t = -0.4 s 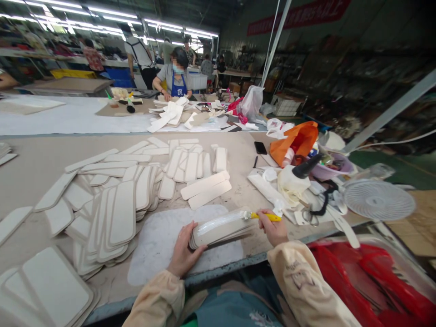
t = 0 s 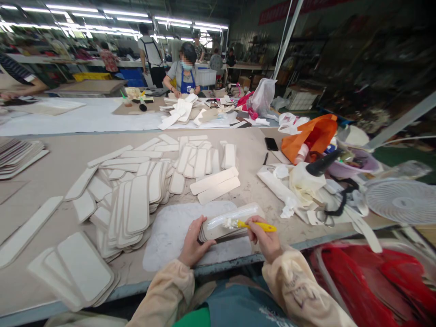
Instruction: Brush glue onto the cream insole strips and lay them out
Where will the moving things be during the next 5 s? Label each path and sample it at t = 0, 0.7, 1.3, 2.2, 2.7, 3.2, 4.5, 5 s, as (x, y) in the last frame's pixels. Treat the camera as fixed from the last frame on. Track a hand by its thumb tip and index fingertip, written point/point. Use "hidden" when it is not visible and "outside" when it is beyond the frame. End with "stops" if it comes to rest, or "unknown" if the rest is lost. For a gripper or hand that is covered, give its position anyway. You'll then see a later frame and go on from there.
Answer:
yellow-handled glue brush: (252, 224) (270, 219) (297, 218) (328, 243) (333, 238) (301, 218) (268, 211) (268, 209)
cream insole strip: (219, 190) (219, 190) (219, 190) (217, 186) (219, 182) (248, 222) (233, 222) (233, 221)
left hand: (213, 241)/(204, 217) (211, 239)/(204, 217) (211, 240)/(205, 219) (204, 198)/(201, 194) (206, 191)/(203, 192) (220, 225)/(216, 225) (207, 226)/(206, 216) (207, 225)/(207, 219)
right hand: (250, 221)/(247, 225) (264, 216)/(263, 221) (294, 215)/(289, 216) (327, 238)/(322, 238) (329, 236)/(324, 231) (294, 217)/(295, 219) (259, 213)/(263, 213) (260, 213)/(262, 212)

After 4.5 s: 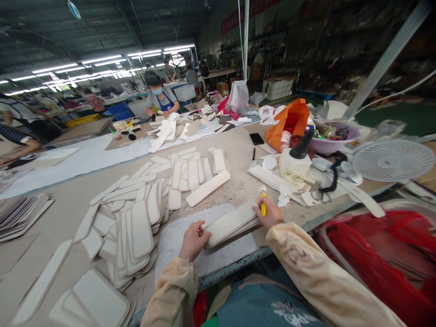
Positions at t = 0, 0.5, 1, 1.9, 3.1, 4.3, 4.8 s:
yellow-handled glue brush: (263, 203) (263, 202) (239, 220) (271, 203) (269, 188) (261, 205) (268, 210)
cream insole strip: (232, 223) (233, 221) (234, 221) (238, 220) (252, 250) (235, 302) outside
left hand: (208, 233)/(206, 224) (208, 232)/(208, 227) (210, 230)/(207, 226) (211, 230)/(208, 226) (248, 273)/(254, 272) (238, 247)/(239, 249) (109, 300)/(115, 296)
right hand: (255, 208)/(259, 207) (256, 208)/(258, 206) (236, 233)/(237, 228) (259, 205)/(266, 203) (254, 194)/(265, 189) (246, 214)/(259, 208) unknown

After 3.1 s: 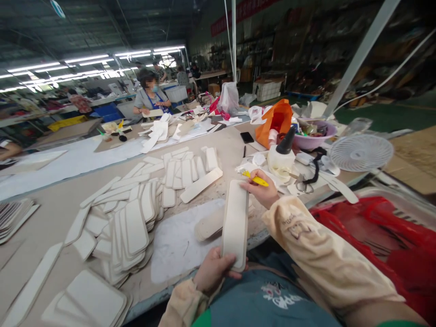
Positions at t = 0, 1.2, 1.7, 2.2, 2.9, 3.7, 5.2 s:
yellow-handled glue brush: (255, 178) (246, 192) (253, 198) (260, 202) (222, 212) (228, 204) (249, 196)
cream insole strip: (236, 224) (211, 265) outside (60, 325) (69, 284) stops
left hand: (237, 254)/(243, 255) (227, 231)/(229, 234) (106, 289)/(112, 286) (65, 291)/(71, 293) (211, 239)/(195, 220) (208, 235)/(196, 218) (208, 235)/(196, 218)
right hand: (241, 184)/(252, 180) (233, 200)/(245, 195) unknown

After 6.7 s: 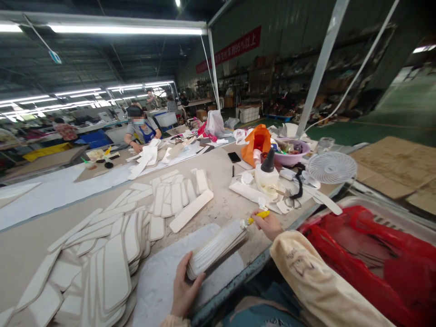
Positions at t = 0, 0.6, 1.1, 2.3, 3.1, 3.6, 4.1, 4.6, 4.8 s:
yellow-handled glue brush: (256, 218) (284, 221) (289, 224) (247, 213) (242, 217) (242, 218) (243, 219) (229, 234) (245, 221)
cream insole strip: (191, 211) (191, 211) (191, 211) (214, 238) (217, 243) stops
left hand: (199, 272)/(190, 254) (174, 236)/(169, 230) (175, 227)/(172, 223) (191, 251)/(190, 255) (195, 255)/(194, 259) (195, 254)/(195, 258) (195, 254)/(194, 252) stops
right hand: (252, 216)/(251, 219) (282, 217)/(280, 218) (286, 221)/(284, 222) (238, 218)/(246, 213) (235, 223)/(239, 219) (237, 224)/(239, 220) (239, 225)/(238, 220) (226, 246)/(227, 239) (238, 228)/(240, 224)

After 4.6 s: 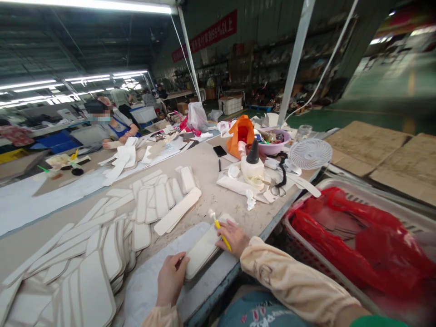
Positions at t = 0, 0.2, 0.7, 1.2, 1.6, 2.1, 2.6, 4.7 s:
yellow-handled glue brush: (220, 232) (235, 216) (233, 214) (225, 197) (228, 191) (244, 211) (252, 219) (244, 213)
cream insole strip: (204, 247) (207, 246) (207, 245) (202, 234) (225, 257) (239, 275) (245, 281) outside
left hand: (186, 258)/(186, 256) (186, 258)/(186, 256) (185, 257)/(185, 254) (190, 258)/(184, 238) (222, 273)/(228, 263) (244, 298)/(247, 284) (252, 313)/(256, 294) outside
right hand: (217, 245)/(218, 238) (229, 225)/(230, 220) (229, 221)/(230, 216) (215, 214)/(226, 200) (220, 207)/(230, 193) (234, 222)/(242, 209) (242, 233)/(251, 217) (244, 212)/(242, 211)

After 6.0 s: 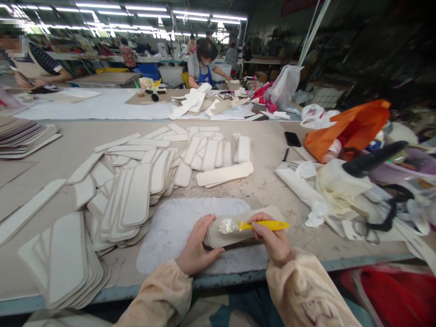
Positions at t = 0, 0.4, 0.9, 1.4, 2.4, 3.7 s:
yellow-handled glue brush: (258, 226) (242, 225) (288, 219) (285, 226) (307, 226) (314, 227)
right hand: (252, 223)/(250, 224) (239, 223)/(236, 226) (283, 215)/(278, 217) (278, 224)/(274, 223) (300, 222)/(296, 223) (306, 222)/(301, 222)

